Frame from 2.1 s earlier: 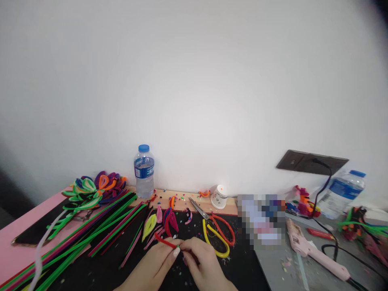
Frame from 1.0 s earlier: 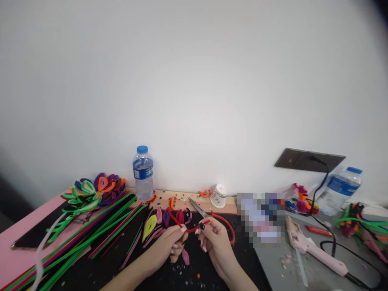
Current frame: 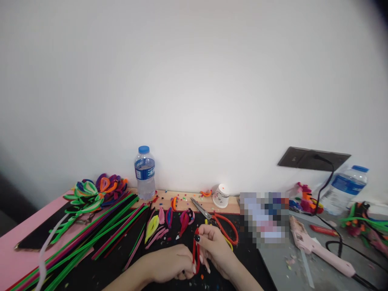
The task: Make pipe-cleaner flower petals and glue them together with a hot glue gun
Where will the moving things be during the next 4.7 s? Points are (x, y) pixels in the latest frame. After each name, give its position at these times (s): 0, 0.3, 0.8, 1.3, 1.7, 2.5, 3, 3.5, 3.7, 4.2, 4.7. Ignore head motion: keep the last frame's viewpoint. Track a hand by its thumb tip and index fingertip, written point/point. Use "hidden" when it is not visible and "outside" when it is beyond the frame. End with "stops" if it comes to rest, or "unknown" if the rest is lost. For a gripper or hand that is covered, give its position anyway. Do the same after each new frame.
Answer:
red pipe cleaner: (196, 255) (197, 257) (194, 242) (194, 236) (197, 234) stops
left hand: (190, 273)/(182, 270) (191, 274)/(183, 277) (195, 251)/(194, 253) (189, 240)/(185, 250) (189, 240)/(183, 252) (188, 235)/(178, 249) (187, 231)/(179, 246) (187, 233)/(184, 250) (188, 233)/(181, 251) (188, 231)/(183, 250) (189, 232)/(182, 247)
right hand: (196, 235)/(198, 241) (195, 233)/(196, 238) (200, 225)/(200, 230) (203, 223)/(203, 227) (208, 220)/(207, 228) (208, 218)/(207, 227) (207, 228)/(198, 228) (198, 226)/(201, 234) stops

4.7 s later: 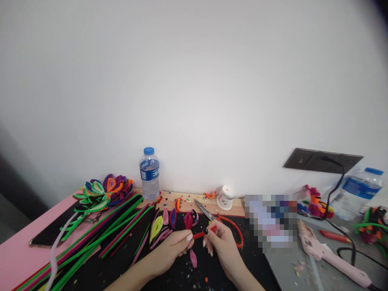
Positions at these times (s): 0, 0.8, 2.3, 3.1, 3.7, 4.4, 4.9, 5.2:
red pipe cleaner: (200, 234) (201, 233) (202, 239) (203, 254) (204, 245) (201, 249) (199, 251) (200, 247)
left hand: (193, 234)/(187, 249) (193, 232)/(186, 244) (193, 233)/(185, 246) (198, 242)/(191, 260) (197, 241)/(190, 253) (198, 247)/(190, 266) (197, 248)/(194, 268) (197, 245)/(196, 268)
right hand: (204, 226)/(208, 235) (200, 233)/(204, 234) (201, 246)/(198, 236) (193, 249)/(199, 249) (194, 242)/(200, 248) (192, 250)/(200, 258) (193, 247)/(197, 260) (195, 241)/(200, 257)

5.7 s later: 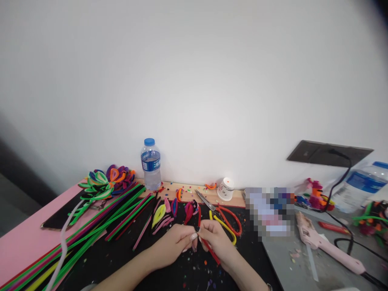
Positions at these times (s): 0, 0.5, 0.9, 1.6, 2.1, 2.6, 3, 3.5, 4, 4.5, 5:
red pipe cleaner: (202, 237) (201, 233) (203, 232) (202, 228) (199, 224) (194, 222) (192, 225) (184, 224) (183, 222) (183, 222) (179, 215)
green pipe cleaner: hidden hidden hidden hidden hidden hidden (185, 250) (193, 246) (189, 245) (189, 238) (187, 230)
left hand: (197, 234)/(195, 252) (192, 226)/(188, 242) (193, 231)/(189, 246) (195, 236)/(190, 255) (196, 241)/(192, 261) (192, 224)/(194, 239) (197, 233)/(196, 241) (194, 226)/(191, 231) (194, 225)/(189, 233) (193, 224)/(189, 233) (188, 216)/(188, 223)
right hand: (196, 226)/(204, 239) (195, 234)/(194, 221) (197, 233)/(193, 230) (194, 231)/(197, 242) (191, 232)/(198, 246) (200, 222)/(203, 234) (202, 220)/(201, 229) (192, 234)/(197, 227) (190, 236)/(195, 241) (197, 222)/(206, 236) (204, 215)/(207, 232)

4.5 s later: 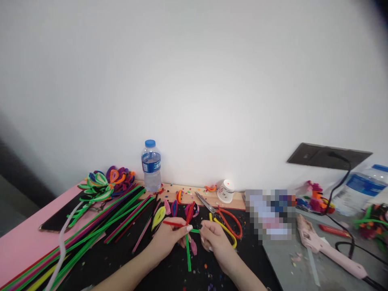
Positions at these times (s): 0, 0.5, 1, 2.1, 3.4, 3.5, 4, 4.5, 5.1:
red pipe cleaner: (183, 224) (180, 218) (178, 217) (180, 219) (184, 246) (183, 248) (189, 247) (188, 252) (188, 238)
green pipe cleaner: (189, 241) (187, 232) (186, 232) (188, 234) (190, 238) (190, 239) (192, 242) (191, 245) (189, 231)
left hand: (193, 226)/(189, 236) (188, 218)/(188, 225) (186, 217)/(187, 223) (188, 221)/(191, 218) (189, 221)/(185, 229) (190, 223)/(185, 230) (195, 234)/(195, 228) (196, 239)/(191, 242) (193, 224)/(185, 230)
right hand: (198, 225)/(206, 239) (205, 218)/(207, 235) (203, 219)/(209, 234) (196, 225)/(203, 240) (198, 224)/(203, 238) (197, 224)/(202, 238) (200, 220)/(206, 234) (200, 221)/(205, 235) (197, 224)/(201, 232)

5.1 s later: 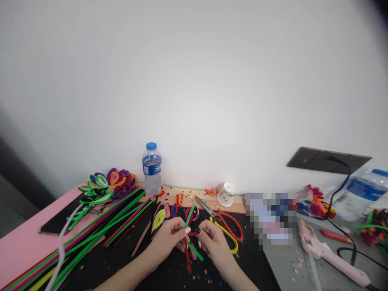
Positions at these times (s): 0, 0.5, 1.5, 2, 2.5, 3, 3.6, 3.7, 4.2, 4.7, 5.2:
red pipe cleaner: (189, 242) (187, 236) (194, 230) (195, 233) (196, 233) (196, 231) (196, 231) (195, 231) (197, 234) (192, 227) (195, 229)
green pipe cleaner: (189, 234) (184, 225) (187, 230) (188, 235) (188, 235) (188, 233) (187, 230) (187, 230) (188, 233) (185, 228) (187, 231)
left hand: (193, 228)/(185, 234) (187, 218)/(180, 225) (191, 226)/(183, 230) (193, 232)/(185, 235) (194, 233)/(186, 236) (192, 230)/(184, 234) (192, 227)/(182, 231) (191, 227)/(182, 231) (193, 230)/(184, 233) (189, 222)/(180, 228) (192, 226)/(182, 231)
right hand: (197, 228)/(201, 236) (191, 244)/(197, 236) (198, 227)/(203, 235) (199, 224)/(203, 233) (202, 222)/(204, 228) (204, 220)/(206, 230) (204, 220)/(207, 232) (204, 220)/(208, 232) (206, 221)/(208, 233) (201, 225)/(204, 240) (204, 222)/(207, 236)

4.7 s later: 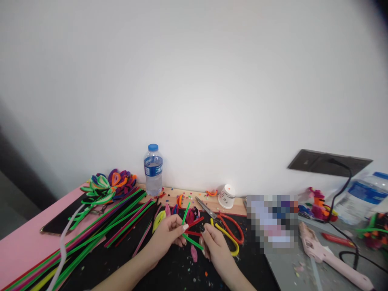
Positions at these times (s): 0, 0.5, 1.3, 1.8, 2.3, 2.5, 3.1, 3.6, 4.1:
green pipe cleaner: (186, 230) (187, 232) (189, 235) (189, 236) (187, 230) (187, 230) (188, 235) (186, 237) (187, 241)
left hand: (190, 224)/(181, 230) (192, 228)/(183, 233) (193, 233)/(185, 237) (193, 237)/(187, 239) (190, 226)/(183, 229) (191, 228)/(184, 231) (195, 236)/(189, 245) (196, 238)/(187, 246) (196, 245)/(188, 253)
right hand: (202, 227)/(204, 242) (205, 223)/(207, 238) (201, 227)/(201, 229) (205, 222)/(205, 233) (191, 244)/(195, 239) (193, 237)/(196, 240) (200, 227)/(205, 236) (202, 224)/(204, 235) (199, 227)/(203, 236)

